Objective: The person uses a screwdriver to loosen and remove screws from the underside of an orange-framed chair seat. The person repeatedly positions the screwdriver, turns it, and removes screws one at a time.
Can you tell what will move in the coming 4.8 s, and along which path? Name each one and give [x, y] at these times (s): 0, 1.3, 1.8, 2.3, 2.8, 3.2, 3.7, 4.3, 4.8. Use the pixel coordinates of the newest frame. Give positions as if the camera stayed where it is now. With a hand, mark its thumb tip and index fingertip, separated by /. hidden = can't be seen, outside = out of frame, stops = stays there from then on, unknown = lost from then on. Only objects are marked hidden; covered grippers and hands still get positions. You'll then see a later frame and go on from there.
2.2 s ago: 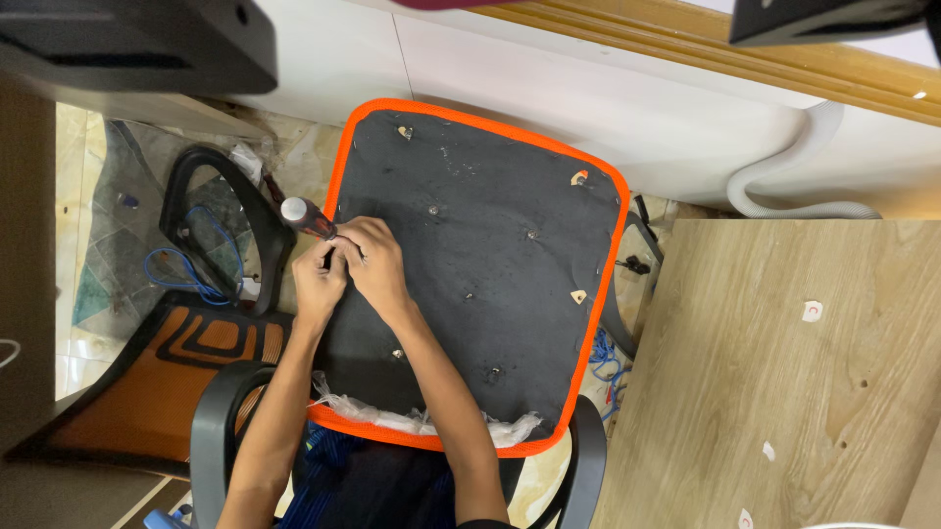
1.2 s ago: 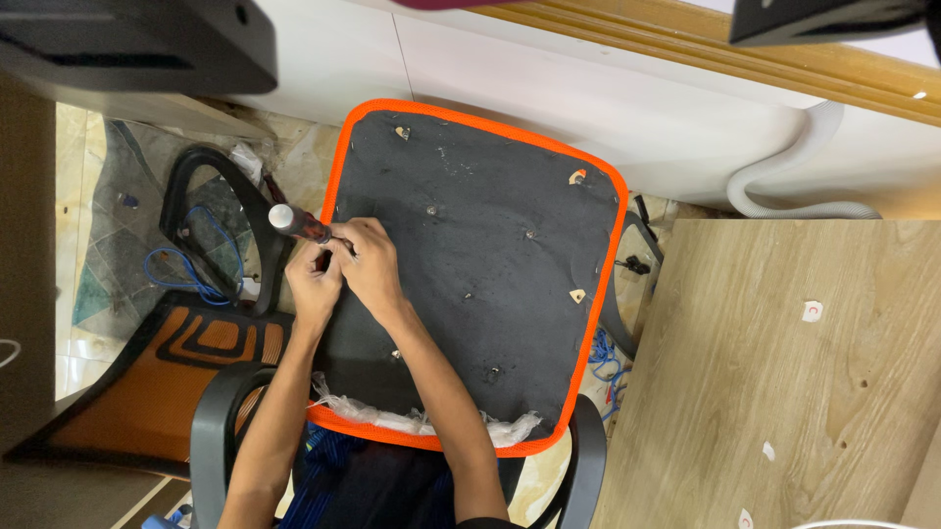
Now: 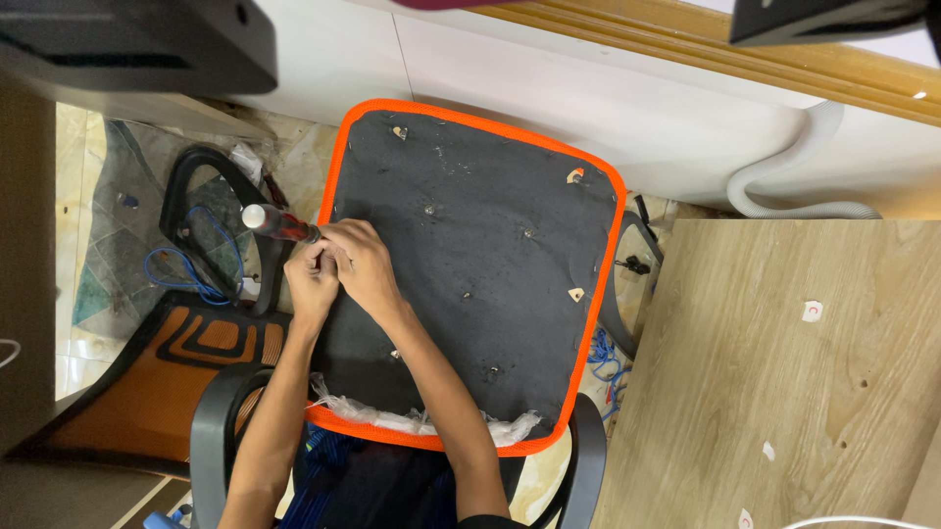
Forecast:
red and black screwdriver with silver cap: [300, 231] [322, 236] [304, 233] [298, 230] [303, 230] [312, 231] [298, 234] [300, 234] [310, 233]
right hand: [333, 243]/[325, 227] [333, 243]/[339, 234] [321, 243]/[325, 234] [317, 260]/[308, 215] [309, 244]/[308, 218] [330, 243]/[318, 215] [328, 245]/[305, 219] [318, 246]/[302, 215] [305, 248]/[319, 220]

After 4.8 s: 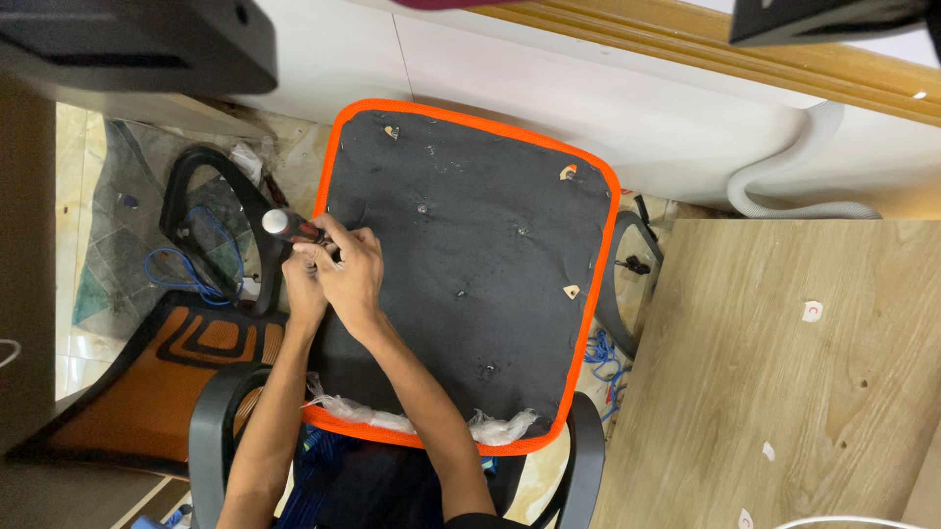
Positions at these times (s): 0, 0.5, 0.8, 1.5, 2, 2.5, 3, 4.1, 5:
red and black screwdriver with silver cap: [309, 234] [291, 245] [297, 240] [474, 197] [618, 237] [625, 209] [566, 232] [362, 328] [340, 361]
orange-edged chair seat with black underside: [454, 275] [454, 275] [454, 275] [456, 276] [455, 277] [457, 248] [449, 253] [437, 256] [434, 263]
left hand: [333, 254]/[334, 244] [327, 257]/[327, 266] [333, 254]/[328, 262] [345, 244]/[318, 211] [343, 246]/[321, 243] [333, 219]/[319, 208] [351, 230]/[335, 210] [375, 305]/[377, 295] [362, 357]/[367, 349]
right hand: [304, 249]/[318, 220] [309, 254]/[292, 230] [303, 253]/[302, 225] [457, 206]/[452, 207] [592, 250]/[597, 254] [603, 224]/[600, 222] [551, 241]/[542, 234] [360, 340]/[357, 323] [352, 367]/[350, 339]

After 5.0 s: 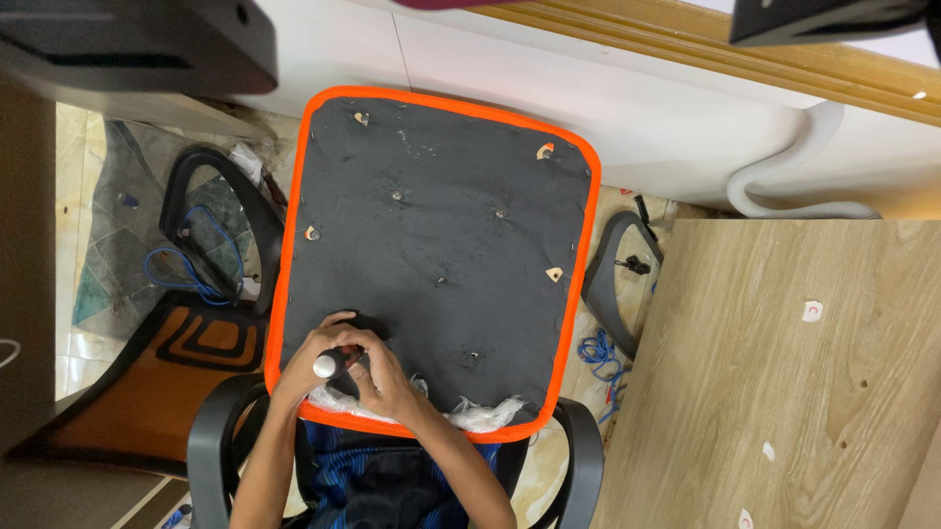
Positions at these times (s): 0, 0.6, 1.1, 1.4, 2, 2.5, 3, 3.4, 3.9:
red and black screwdriver with silver cap: [338, 360] [372, 361] [364, 377] [373, 374] [354, 367] [364, 350] [374, 329] [359, 349] [360, 342]
left hand: [360, 356]/[366, 348] [370, 353]/[374, 351] [379, 350]/[383, 349] [374, 356]/[374, 358] [376, 353]/[374, 351] [380, 347]/[376, 339] [388, 352]/[383, 344] [381, 348]/[374, 341] [369, 349]/[373, 340]
right hand: [350, 366]/[348, 337] [355, 362]/[366, 346] [359, 379]/[360, 361] [352, 372]/[366, 364] [361, 368]/[361, 344] [369, 357]/[369, 329] [376, 342]/[373, 322] [360, 357]/[363, 332] [369, 355]/[367, 328]

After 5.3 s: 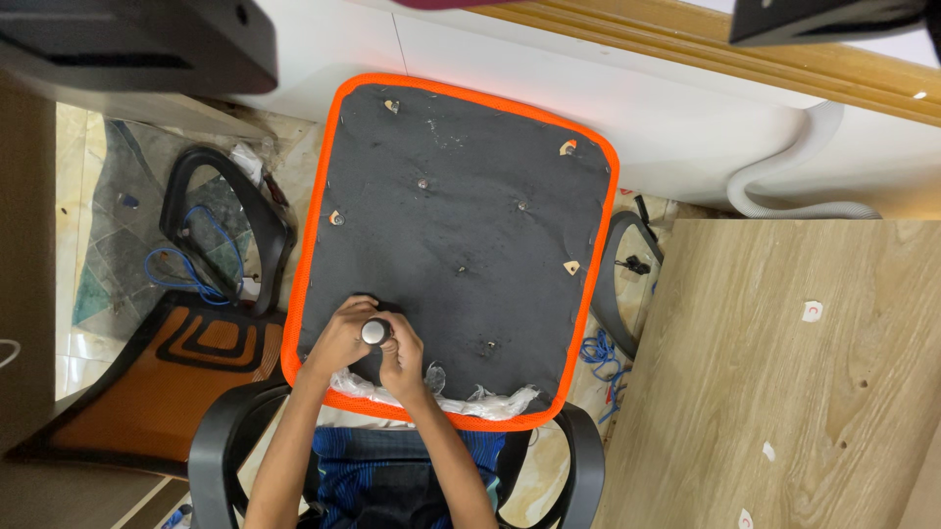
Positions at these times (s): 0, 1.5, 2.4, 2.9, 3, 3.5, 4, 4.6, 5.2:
red and black screwdriver with silver cap: [376, 331] [365, 341] [375, 331] [357, 349] [351, 358] [361, 353] [367, 340] [364, 359] [368, 353]
left hand: [386, 331]/[384, 325] [387, 339]/[381, 333] [388, 339]/[382, 330] [386, 361]/[379, 341] [381, 346]/[377, 340] [386, 355]/[382, 338] [383, 343]/[380, 327] [382, 348]/[385, 337] [386, 352]/[386, 339]
right hand: [383, 337]/[377, 315] [385, 349]/[371, 324] [381, 344]/[382, 320] [367, 358]/[373, 329] [360, 357]/[366, 332] [376, 353]/[367, 330] [372, 349]/[371, 323] [371, 348]/[370, 329] [380, 357]/[373, 331]

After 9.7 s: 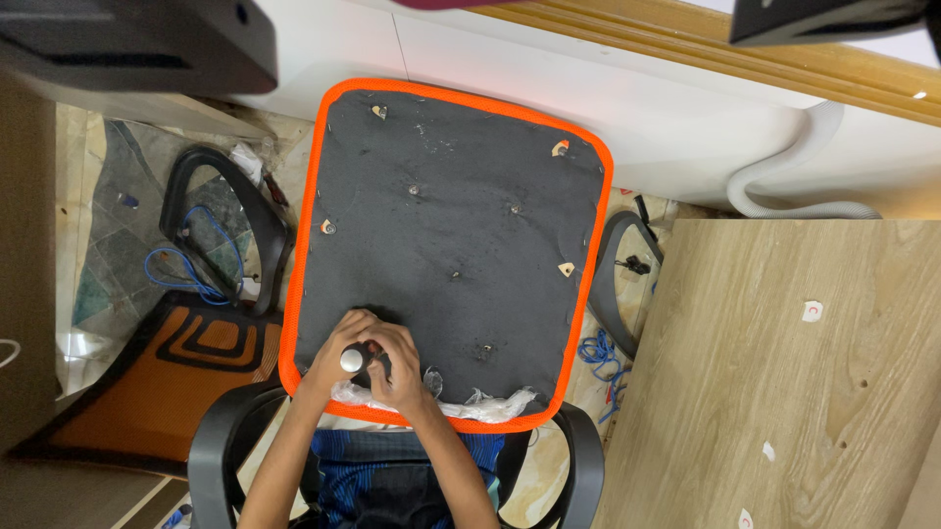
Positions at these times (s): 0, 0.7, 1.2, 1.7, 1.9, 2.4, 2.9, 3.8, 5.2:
red and black screwdriver with silver cap: [359, 356] [355, 368] [383, 353] [373, 352] [363, 362] [372, 356] [361, 357] [369, 354] [370, 357]

